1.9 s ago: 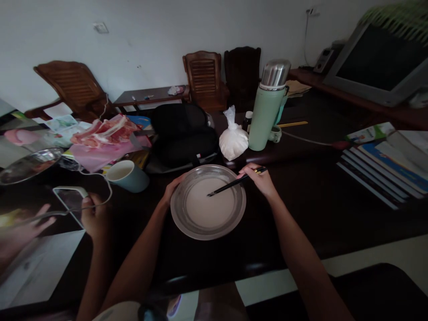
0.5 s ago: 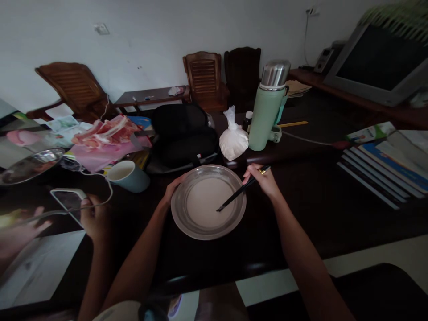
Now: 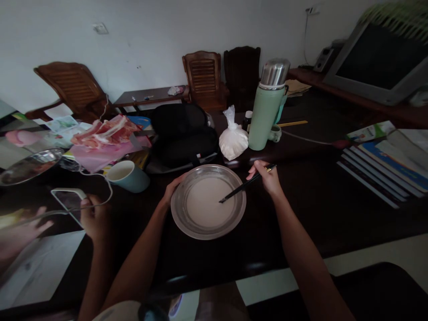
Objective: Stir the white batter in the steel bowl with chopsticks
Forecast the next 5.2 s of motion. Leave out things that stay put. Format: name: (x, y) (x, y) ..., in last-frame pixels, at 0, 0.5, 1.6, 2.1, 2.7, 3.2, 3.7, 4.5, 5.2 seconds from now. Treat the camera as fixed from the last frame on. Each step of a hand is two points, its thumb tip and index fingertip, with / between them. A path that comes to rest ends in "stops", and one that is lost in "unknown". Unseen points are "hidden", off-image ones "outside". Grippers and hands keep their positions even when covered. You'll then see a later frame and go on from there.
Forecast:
pair of black chopsticks: (247, 184) (243, 179) (242, 181) (240, 181) (243, 181) (241, 180) (238, 182) (242, 188) (234, 191)
left hand: (89, 205)/(115, 194) (86, 203)/(111, 191) (79, 204)/(82, 202) (84, 201)/(114, 188) (82, 201)/(99, 190) (81, 202)/(100, 193) (84, 198)/(115, 190) (76, 203)/(87, 199) (77, 204)/(95, 195)
right hand: (254, 160)/(249, 173) (250, 161)/(247, 171) (249, 162)/(246, 172) (246, 165)/(243, 172) (249, 163)/(246, 172) (248, 164)/(244, 172) (244, 166)/(240, 173) (247, 166)/(244, 176) (239, 172)/(235, 179)

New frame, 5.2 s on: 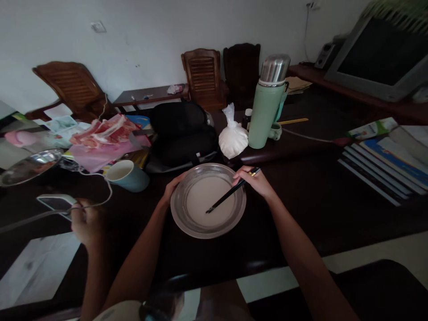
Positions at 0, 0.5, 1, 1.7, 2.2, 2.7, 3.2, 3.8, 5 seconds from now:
left hand: (76, 204)/(94, 195) (75, 204)/(92, 195) (76, 202)/(85, 201) (105, 196)/(125, 196) (80, 202)/(104, 197) (93, 196)/(119, 195) (77, 204)/(86, 206) (83, 194)/(126, 194) (77, 203)/(100, 196)

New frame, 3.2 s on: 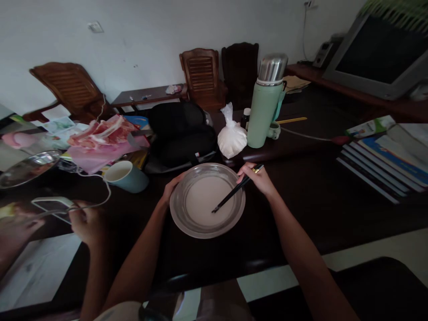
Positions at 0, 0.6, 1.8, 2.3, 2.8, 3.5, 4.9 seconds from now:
pair of black chopsticks: (238, 188) (233, 188) (231, 186) (234, 187) (239, 186) (232, 187) (240, 179)
left hand: (75, 206)/(85, 207) (80, 195)/(124, 195) (75, 205)/(98, 197) (74, 206)/(94, 196) (73, 207)/(82, 202) (72, 206)/(82, 197) (74, 205)/(100, 198)

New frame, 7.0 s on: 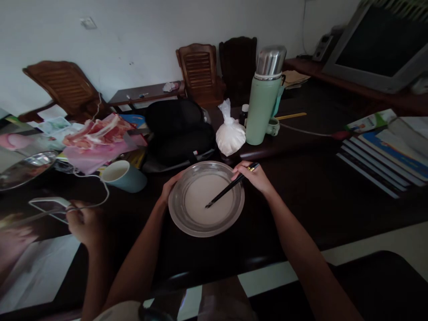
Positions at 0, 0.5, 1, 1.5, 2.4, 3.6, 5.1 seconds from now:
pair of black chopsticks: (231, 185) (232, 185) (237, 186) (244, 180) (234, 177) (242, 177) (231, 178)
left hand: (73, 207)/(99, 204) (75, 205)/(96, 204) (90, 196)/(119, 197) (103, 196)/(127, 199) (106, 192)/(129, 197) (109, 194)/(135, 191) unknown
right hand: (237, 166)/(234, 172) (238, 165)/(234, 172) (241, 163)/(238, 172) (249, 157)/(244, 168) (243, 161)/(238, 165) (249, 158)/(246, 163) (239, 163)/(234, 167)

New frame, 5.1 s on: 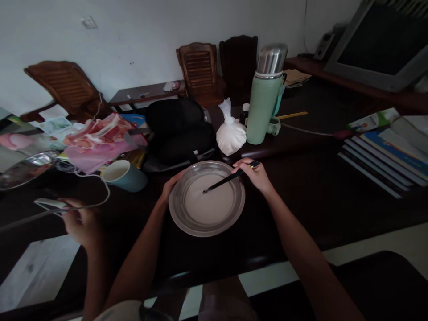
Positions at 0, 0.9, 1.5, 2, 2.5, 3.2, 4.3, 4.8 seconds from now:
pair of black chopsticks: (231, 177) (242, 183) (230, 185) (239, 182) (246, 178) (237, 183) (241, 181) (243, 178)
right hand: (240, 162)/(234, 167) (247, 158)/(242, 168) (238, 165)/(234, 171) (244, 160)/(240, 170) (252, 154)/(248, 165) (243, 161)/(238, 169) (246, 158)/(243, 168) (249, 156)/(245, 166)

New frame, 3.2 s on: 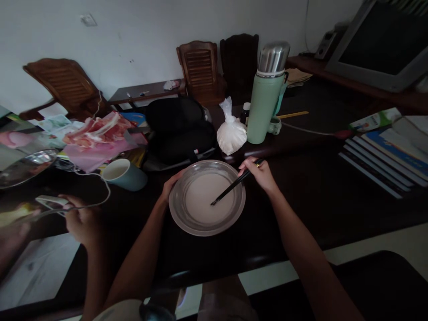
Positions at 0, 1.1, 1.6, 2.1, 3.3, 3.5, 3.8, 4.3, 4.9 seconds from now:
pair of black chopsticks: (237, 182) (241, 180) (244, 177) (241, 173) (241, 180) (230, 183) (242, 177) (240, 176) (242, 179)
left hand: (124, 192)/(139, 184) (70, 202)/(113, 180) (94, 196)/(129, 186) (85, 195)/(125, 186) (75, 207)/(125, 186) (107, 203)/(137, 193) (100, 205)/(128, 189) (97, 203)/(132, 191) (73, 206)/(125, 192)

